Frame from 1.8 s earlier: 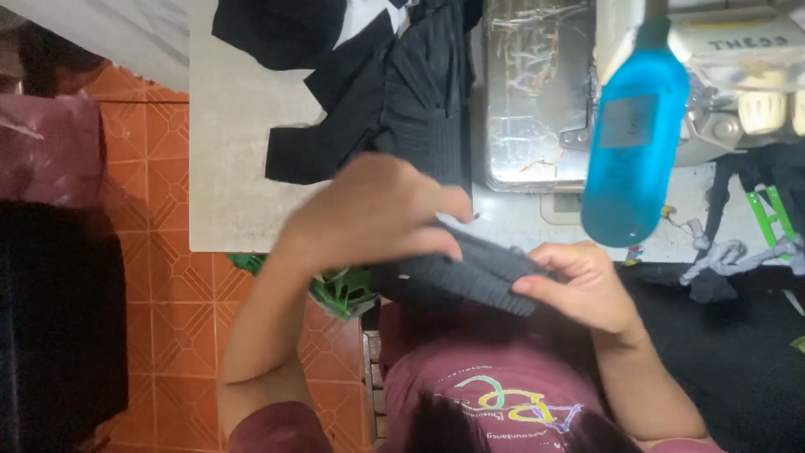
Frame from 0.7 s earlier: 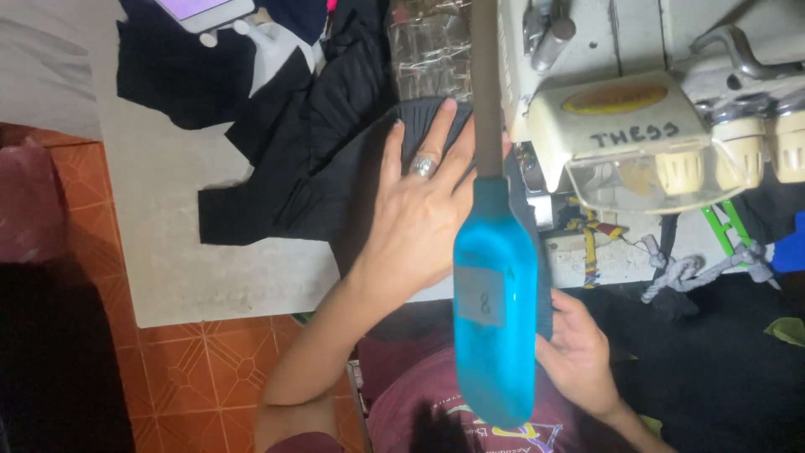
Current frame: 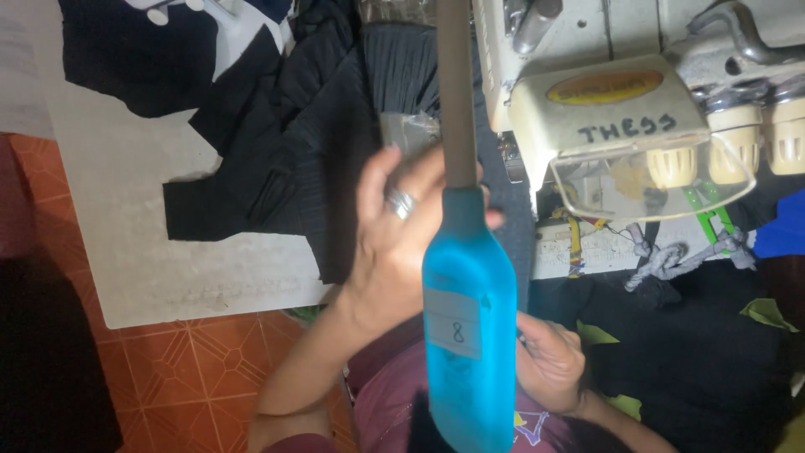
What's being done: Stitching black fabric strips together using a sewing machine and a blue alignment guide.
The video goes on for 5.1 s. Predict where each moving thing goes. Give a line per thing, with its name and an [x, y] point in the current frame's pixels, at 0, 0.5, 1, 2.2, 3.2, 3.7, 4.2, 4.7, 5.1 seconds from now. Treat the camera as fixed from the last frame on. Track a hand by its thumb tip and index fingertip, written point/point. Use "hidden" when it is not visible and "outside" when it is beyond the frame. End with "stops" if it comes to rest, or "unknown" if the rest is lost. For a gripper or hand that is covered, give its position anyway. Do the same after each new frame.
green thread snips: [721, 230] [721, 230] [721, 230] [721, 230] [721, 230] [693, 219] [640, 258] [575, 306] [360, 313]
knotted grey fabric cord: [679, 257] [679, 257] [679, 257] [679, 257] [679, 257] [642, 264] [607, 286] [558, 318] [499, 355]
black pleated fabric strip: [491, 176] [442, 105] [432, 97] [433, 174] [392, 180] [407, 168] [355, 235] [340, 241] [324, 248]
left hand: [491, 228]/[497, 220] [449, 244]/[466, 238] [480, 240]/[485, 195] [425, 182]/[373, 160] [501, 267]/[493, 232] [352, 199]/[353, 163] [276, 292]/[278, 281] [242, 307]/[248, 302] [217, 320]/[231, 317]
right hand: [497, 341]/[507, 310] [517, 307]/[509, 313] [516, 251]/[515, 264] [589, 300]/[547, 295] [546, 280]/[539, 266] [674, 230]/[701, 213] unknown

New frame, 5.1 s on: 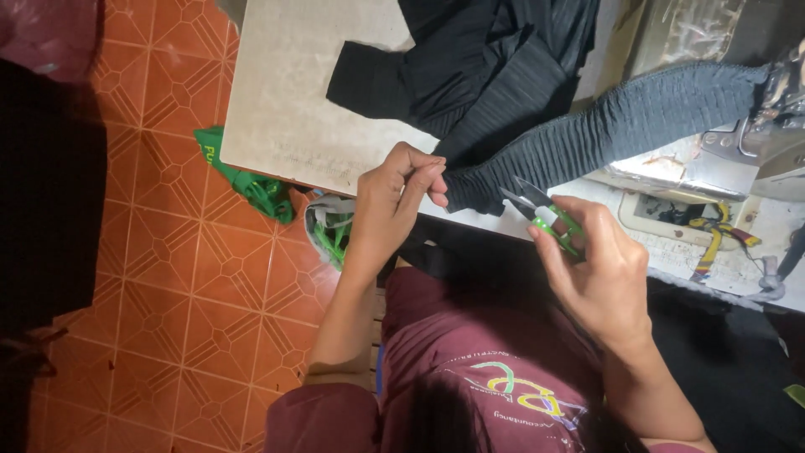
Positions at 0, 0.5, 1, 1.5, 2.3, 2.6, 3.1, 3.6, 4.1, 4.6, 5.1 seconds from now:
green thread snips: [548, 219] [495, 202] outside outside stops
knotted grey fabric cord: [717, 289] [731, 281] [730, 283] [793, 300] stops
black pleated fabric strip: [604, 128] [609, 126] [736, 94] outside [750, 152] [608, 274] [708, 286] [732, 226] [685, 310] [681, 310] [661, 306]
left hand: [434, 166]/[441, 170] [443, 180]/[454, 176] [638, 199]/[662, 161] [747, 225]/[717, 245] [778, 172]/[778, 115] [756, 196]/[751, 183] [752, 212]/[788, 147] [744, 226]/[778, 168] [781, 193]/[796, 159] [747, 61]/outside [716, 239]/[715, 228]
right hand: [538, 230]/[559, 206] [495, 210]/[505, 208] outside [731, 251]/[746, 229] [644, 199]/[645, 192] [650, 216]/[644, 253] [742, 271]/[744, 275] [666, 245]/[674, 220] [602, 373]/[588, 365] [600, 378]/[582, 371] [597, 359]/[603, 375]

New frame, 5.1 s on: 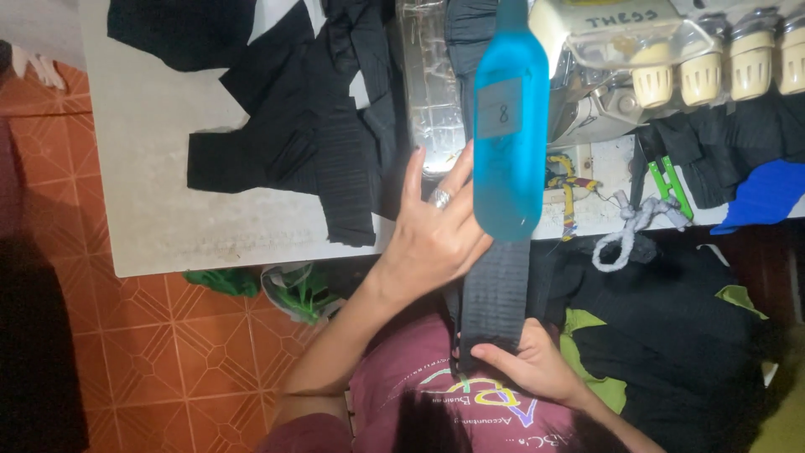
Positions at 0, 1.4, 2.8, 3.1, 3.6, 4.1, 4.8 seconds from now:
black pleated fabric strip: [494, 283] [490, 274] [467, 221] [477, 170] [468, 101] [461, 86] [447, 58]
black pleated fabric strip: [345, 182] [345, 182] [345, 182] [345, 182] [345, 182] [345, 182] [270, 248]
left hand: [496, 215]/[489, 207] [520, 224]/[505, 199] [486, 146]/[488, 80] [494, 80]/[487, 7] outside unknown
right hand: [475, 347]/[488, 358] [487, 310]/[489, 281] [499, 242]/[516, 214] [503, 218]/[512, 212] [511, 207]/[494, 229] [506, 202]/[518, 158] [439, 271]/[400, 257]

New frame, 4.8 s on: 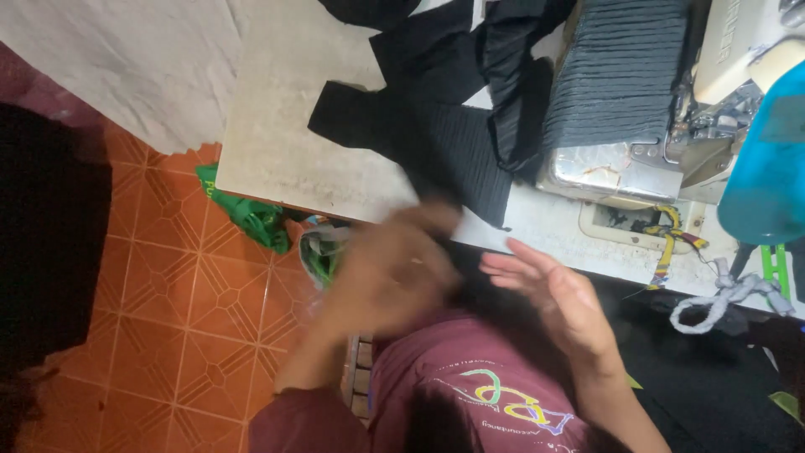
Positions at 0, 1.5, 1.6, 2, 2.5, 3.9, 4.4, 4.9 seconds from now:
knotted grey fabric cord: [727, 302] [727, 302] [727, 302] [727, 302] [727, 302] [713, 297] [700, 301] [715, 305]
black pleated fabric strip: [440, 189] [604, 228] [631, 160] [596, 284] [593, 261] [606, 221] stops
black fabric strip: [367, 123] [367, 123] [367, 123] [367, 123] [367, 123] [344, 132] [362, 125] [335, 137]
left hand: [450, 264]/[459, 261] [615, 253]/[619, 197] [670, 249]/[660, 165] [629, 199]/[640, 168] [625, 167]/[658, 122] [410, 182]/[379, 153] [324, 147]/[307, 127] [352, 197]/[325, 180]
right hand: [558, 266]/[511, 244] [600, 284]/[604, 276] [565, 276]/[560, 265] [575, 290]/[560, 285] [581, 290]/[578, 276] [773, 274]/[791, 267] [769, 268]/[782, 255] [772, 320]/[752, 307]

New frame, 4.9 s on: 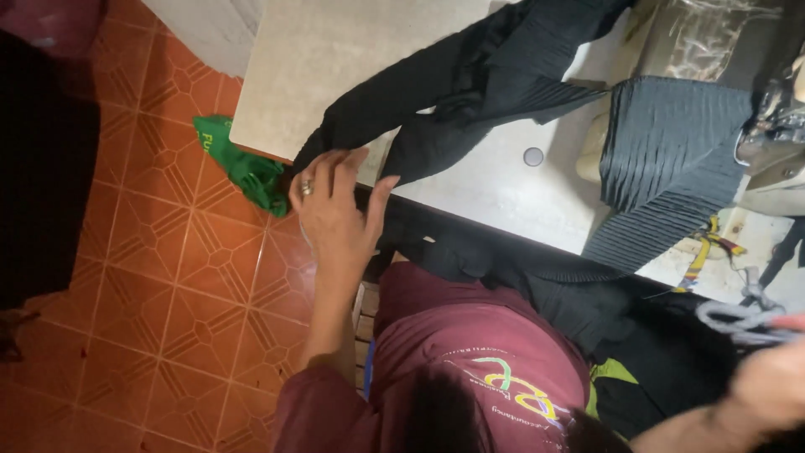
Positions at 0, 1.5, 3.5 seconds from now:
green thread snips: hidden [539, 240] outside
knotted grey fabric cord: [742, 317] [717, 280] [791, 310]
black fabric strip: [377, 107] [436, 118] [488, 116]
left hand: [392, 176]/[362, 154] [493, 219]/[533, 179] [466, 98]/[444, 87]
right hand: [801, 337]/[780, 322] [531, 238]/[544, 216] [704, 301]/[736, 354]

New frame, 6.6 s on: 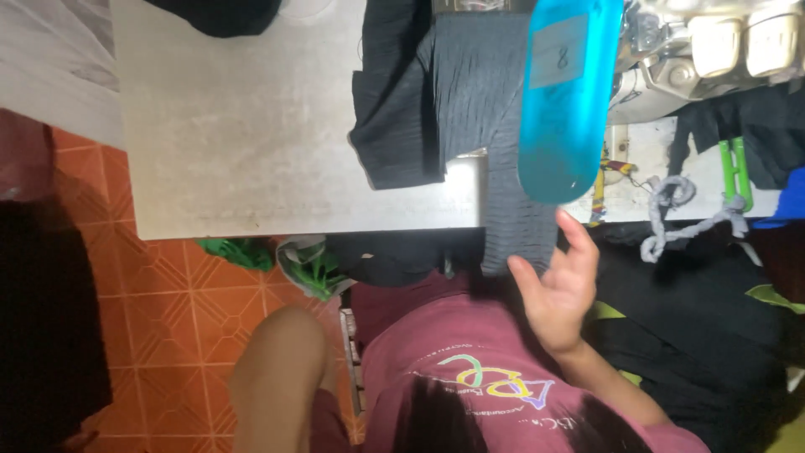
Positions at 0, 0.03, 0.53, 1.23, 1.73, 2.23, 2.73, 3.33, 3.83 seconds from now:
black pleated fabric strip: [516, 220] [519, 225] [519, 246] [530, 243] [514, 231] [512, 71] [509, 30] outside outside
right hand: [513, 255]/[565, 210] [518, 262]/[574, 214] [517, 264]/[528, 239] [516, 272]/[526, 240] [512, 275]/[516, 237] [511, 253]/[511, 222] [529, 188]/[587, 158] [567, 187]/[568, 157] [520, 246]/[536, 211]

